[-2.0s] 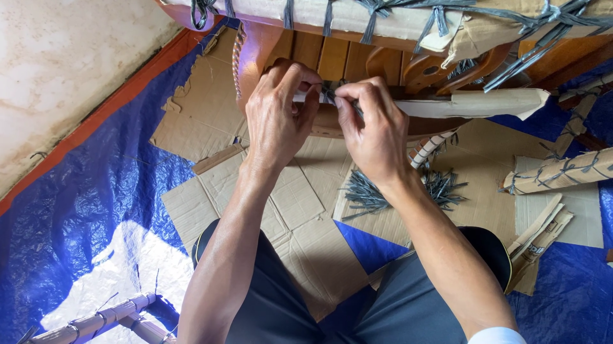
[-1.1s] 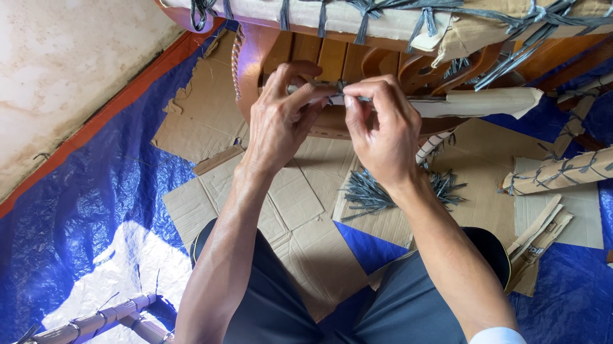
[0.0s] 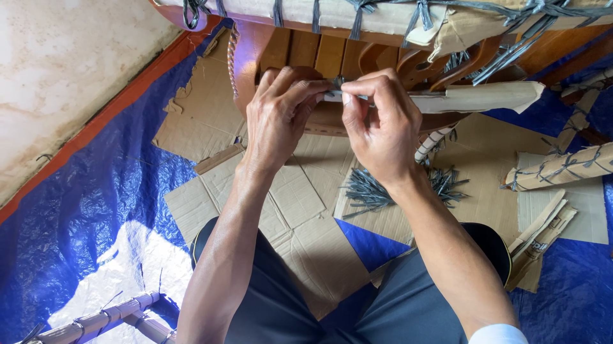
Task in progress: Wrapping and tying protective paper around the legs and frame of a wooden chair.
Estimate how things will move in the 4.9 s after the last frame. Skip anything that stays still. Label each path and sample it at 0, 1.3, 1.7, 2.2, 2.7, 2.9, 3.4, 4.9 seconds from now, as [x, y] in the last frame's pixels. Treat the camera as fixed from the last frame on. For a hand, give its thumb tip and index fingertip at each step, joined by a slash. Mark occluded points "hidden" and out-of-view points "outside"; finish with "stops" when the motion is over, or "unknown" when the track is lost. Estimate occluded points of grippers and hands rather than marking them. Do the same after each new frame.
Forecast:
bundle of grey plastic strings: [395, 190] [398, 191] [391, 199] [377, 170] [368, 173] [368, 172] [390, 192] [390, 198]
grey plastic string: hidden hidden hidden hidden hidden [335, 147] [303, 119] [302, 170]
left hand: [316, 99]/[324, 83] [318, 113]/[331, 106] [346, 161]/[357, 156] [323, 116]/[313, 119] [355, 165]/[356, 150] [344, 144]/[342, 140] [285, 107]/[288, 106] [313, 81]/[295, 69]
right hand: [345, 92]/[349, 89] [385, 191]/[385, 183] [384, 204]/[382, 198] [362, 184]/[370, 173] [352, 182]/[359, 170] [351, 181]/[362, 174] [357, 177]/[360, 160] [288, 92]/[282, 91]

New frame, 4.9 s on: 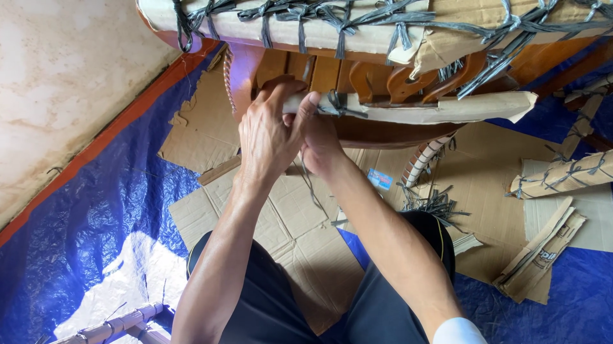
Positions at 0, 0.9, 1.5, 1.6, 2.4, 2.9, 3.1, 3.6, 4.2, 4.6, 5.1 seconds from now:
grey plastic string: [308, 180] [298, 115] [276, 109] [274, 106] [268, 117] [292, 103] [292, 106] [286, 125] [295, 118] [294, 99] [297, 96]
left hand: [318, 96]/[300, 85] [291, 104]/[304, 83] [293, 125]/[293, 111] [290, 122]/[290, 108] [281, 117]/[280, 107] [275, 112]/[275, 97] [290, 127]/[293, 111] [287, 117]/[289, 111] [282, 106]/[290, 121] [274, 116]/[279, 120] [285, 113]/[283, 117]
right hand: [294, 105]/[288, 104] [297, 126]/[293, 140] [289, 121]/[298, 125] [291, 125]/[292, 122] [295, 116]/[288, 105] [290, 111]/[296, 112] [288, 111]/[293, 112] [291, 125]/[291, 119] [297, 115]/[292, 108] [313, 88]/[316, 83] [312, 76]/[319, 77]

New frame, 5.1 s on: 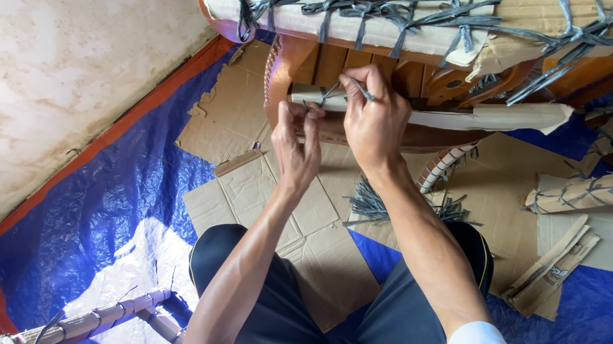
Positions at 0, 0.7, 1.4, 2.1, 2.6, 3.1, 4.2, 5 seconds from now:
grey plastic string: [326, 97] [329, 97] [327, 98] [312, 98] [319, 102] [321, 117] [323, 107] [324, 101]
left hand: [311, 112]/[308, 116] [314, 115]/[312, 120] [314, 115]/[310, 120] [312, 116]/[310, 119] [314, 102]/[314, 96] [315, 116]/[317, 90] [314, 106]/[321, 93] [314, 106]/[310, 98]
right hand: [345, 77]/[352, 79] [339, 83]/[343, 87] [338, 98]/[337, 90] [324, 97]/[322, 89] [322, 107]/[324, 103] [321, 113]/[324, 110] [325, 102]/[333, 97] [332, 99]/[334, 93]

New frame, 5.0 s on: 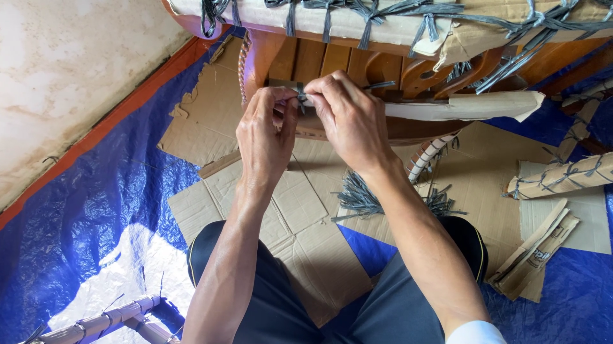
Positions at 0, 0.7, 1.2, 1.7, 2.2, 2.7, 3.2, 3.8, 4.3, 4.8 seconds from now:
bundle of grey plastic strings: [395, 201] [395, 201] [395, 201] [395, 201] [395, 201] [395, 200] [384, 198] [436, 174] [413, 168] [415, 168]
left hand: [293, 103]/[288, 95] [283, 102]/[275, 96] [279, 106]/[268, 95] [282, 101]/[272, 95] [283, 98]/[274, 90] [308, 106]/[308, 100] [334, 116]/[337, 112] [381, 147]/[383, 129] [359, 146]/[355, 139] [356, 137]/[351, 133]
right hand: [310, 95]/[311, 89] [324, 93]/[327, 89] [330, 89]/[333, 88] [337, 89]/[341, 87] [359, 127]/[362, 124] [381, 196]/[385, 175] [382, 207]/[383, 200] [431, 195]/[416, 180] [413, 176]/[402, 170] [413, 179]/[405, 175]

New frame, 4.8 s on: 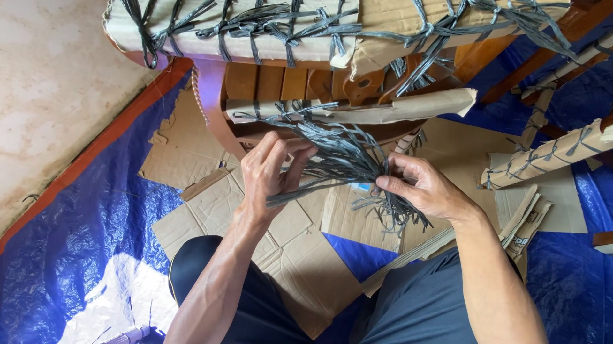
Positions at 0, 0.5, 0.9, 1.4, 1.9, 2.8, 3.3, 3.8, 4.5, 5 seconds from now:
bundle of grey plastic strings: [374, 173] [375, 172] [374, 172] [376, 170] [382, 173] [372, 214] stops
grey plastic string: hidden [314, 145] [303, 142] [301, 142] [304, 137] [357, 159] [394, 150] [394, 128] [408, 118] [400, 118]
left hand: [312, 149]/[306, 145] [306, 142]/[300, 139] [291, 139]/[283, 136] [285, 136]/[275, 135] [275, 133]/[266, 133] [334, 148]/[327, 143] [377, 163]/[396, 134] [382, 152]/[397, 109] [400, 149]/[404, 90] [403, 135]/[408, 86]
right hand: [378, 183]/[373, 180] [381, 183]/[373, 175] [380, 185]/[377, 179] [385, 183]/[392, 172] [393, 183]/[402, 171] [369, 178]/[356, 174] [406, 155]/[396, 163] [396, 132]/[387, 133] [415, 104]/[396, 101] [408, 107]/[396, 111]

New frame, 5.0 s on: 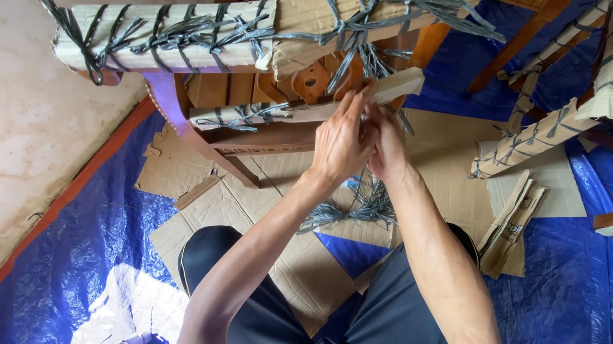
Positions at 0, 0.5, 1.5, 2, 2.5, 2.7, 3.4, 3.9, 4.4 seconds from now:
grey plastic string: [367, 115] [376, 107] [368, 117] [374, 112] [376, 116] [387, 110] [378, 122] [375, 112] [375, 108]
left hand: [369, 131]/[368, 82] [364, 128]/[370, 103] [369, 131]/[372, 110] [367, 132]/[373, 115] [364, 133]/[371, 115] [359, 129]/[363, 113] [373, 123]/[372, 104] [364, 127]/[371, 99] [369, 124]/[369, 96]
right hand: [376, 103]/[364, 108] [373, 115]/[373, 116] [369, 123]/[371, 116] [382, 111]/[366, 98] [380, 107]/[371, 98] [379, 100]/[378, 93] [382, 125]/[373, 111] [387, 115]/[384, 117] [379, 121]/[382, 117]

